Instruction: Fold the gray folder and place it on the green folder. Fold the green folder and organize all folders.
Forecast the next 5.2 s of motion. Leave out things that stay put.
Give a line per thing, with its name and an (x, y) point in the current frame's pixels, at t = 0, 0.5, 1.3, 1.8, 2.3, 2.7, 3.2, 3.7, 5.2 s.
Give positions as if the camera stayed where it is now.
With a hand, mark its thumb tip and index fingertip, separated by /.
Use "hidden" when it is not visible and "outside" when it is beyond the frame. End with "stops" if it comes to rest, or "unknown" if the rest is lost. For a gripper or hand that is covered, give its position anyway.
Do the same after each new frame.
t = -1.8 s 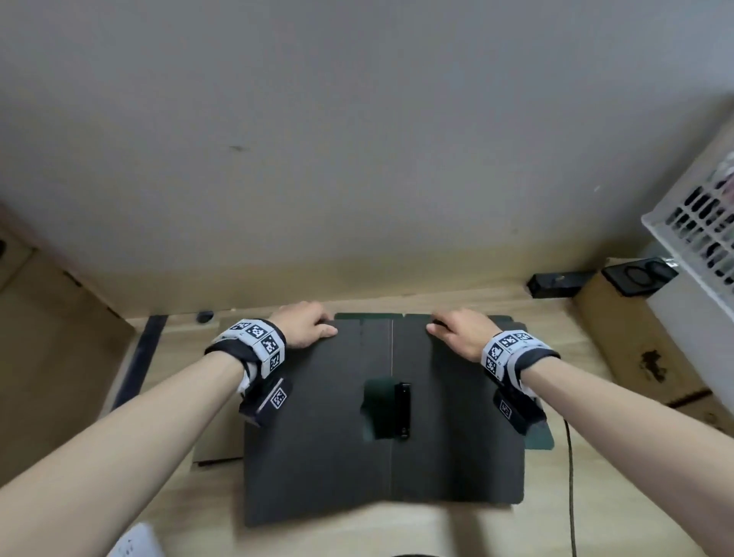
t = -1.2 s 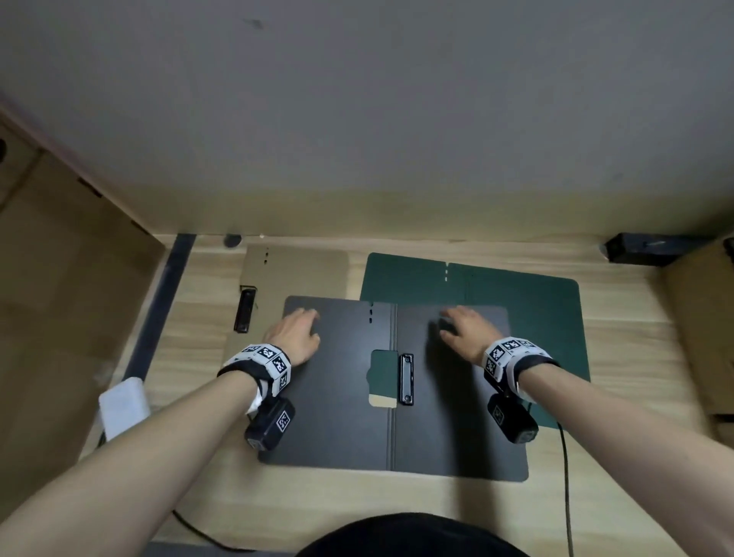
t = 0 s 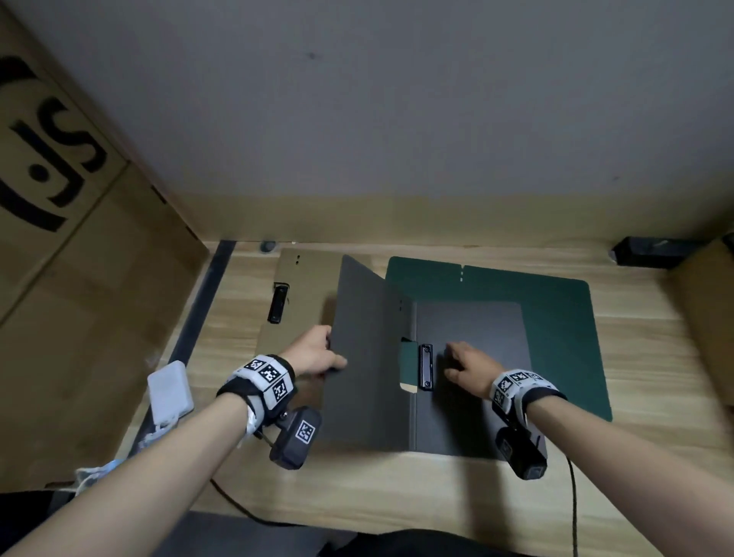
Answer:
gray folder: (413, 370) (475, 373) (454, 390) (395, 346) (334, 324) (334, 327) (332, 322) (303, 313) (303, 313)
green folder: (528, 304) (528, 304) (528, 304) (528, 304) (528, 304) (528, 304) (528, 304) (528, 304) (484, 348)
left hand: (348, 361)/(343, 348) (461, 354)/(461, 356) (416, 420)/(404, 417) (347, 370)/(334, 362) (269, 331)/(263, 326) (278, 330)/(264, 314) (277, 330)/(266, 295) (382, 358)/(386, 332) (396, 379)/(376, 381)
right hand: (446, 372)/(449, 344) (529, 341)/(520, 354) (510, 377)/(520, 382) (433, 338)/(445, 337) (356, 317)/(370, 308) (348, 319)/(368, 309) (363, 326)/(376, 310) (487, 376)/(512, 346) (509, 403)/(524, 362)

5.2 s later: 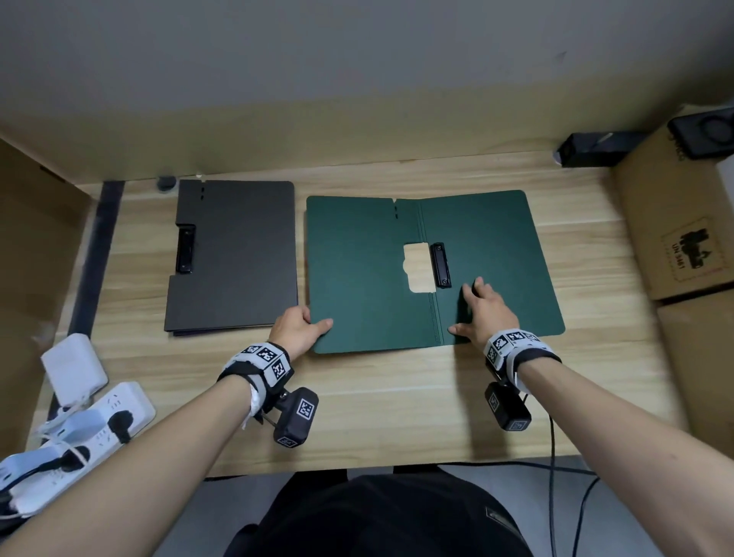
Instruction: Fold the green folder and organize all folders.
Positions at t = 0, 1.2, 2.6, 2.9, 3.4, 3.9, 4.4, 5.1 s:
gray folder: (234, 255) (234, 255) (234, 255) hidden hidden hidden hidden (374, 187)
green folder: (430, 272) (395, 248) (287, 253) (269, 261) (275, 266) (306, 284) (334, 273) (379, 239)
left hand: (331, 320)/(308, 326) (380, 240)/(374, 267) (209, 306)/(202, 304) (190, 303)/(157, 316) (198, 249)/(190, 273) (248, 270)/(224, 288) (266, 248)/(260, 257) (323, 239)/(302, 213)
right hand: (451, 327)/(467, 284) (457, 235)/(449, 242) (307, 265)/(324, 253) (285, 270)/(303, 260) (276, 270)/(301, 262) (309, 279)/(318, 279) (353, 278)/(348, 265) (412, 202)/(425, 175)

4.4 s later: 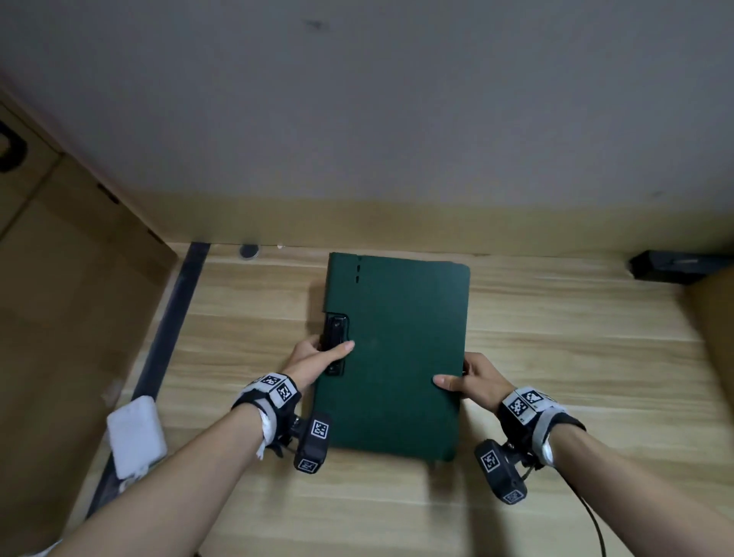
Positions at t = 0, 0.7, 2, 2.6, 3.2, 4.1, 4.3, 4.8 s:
gray folder: hidden (441, 278) (430, 268) (420, 273) (417, 276) hidden hidden hidden
green folder: (395, 356) (472, 345) (485, 348) (492, 349) (472, 340) (296, 317) (258, 319) (239, 308)
tan-topped folder stack: hidden (471, 280) (490, 277) (491, 283) (468, 280) hidden hidden hidden
left hand: (357, 341)/(339, 342) (430, 350)/(408, 319) (398, 260)/(424, 259) (392, 270)/(417, 271) (439, 336)/(404, 297) (237, 306)/(237, 303) (200, 308)/(208, 310) (186, 303)/(186, 299)
right hand: (437, 380)/(431, 364) (526, 327)/(539, 301) (581, 273)/(548, 281) (579, 285)/(565, 301) (507, 347)/(509, 321) (332, 327)/(340, 314) (291, 324)/(309, 320) (264, 317)/(294, 314)

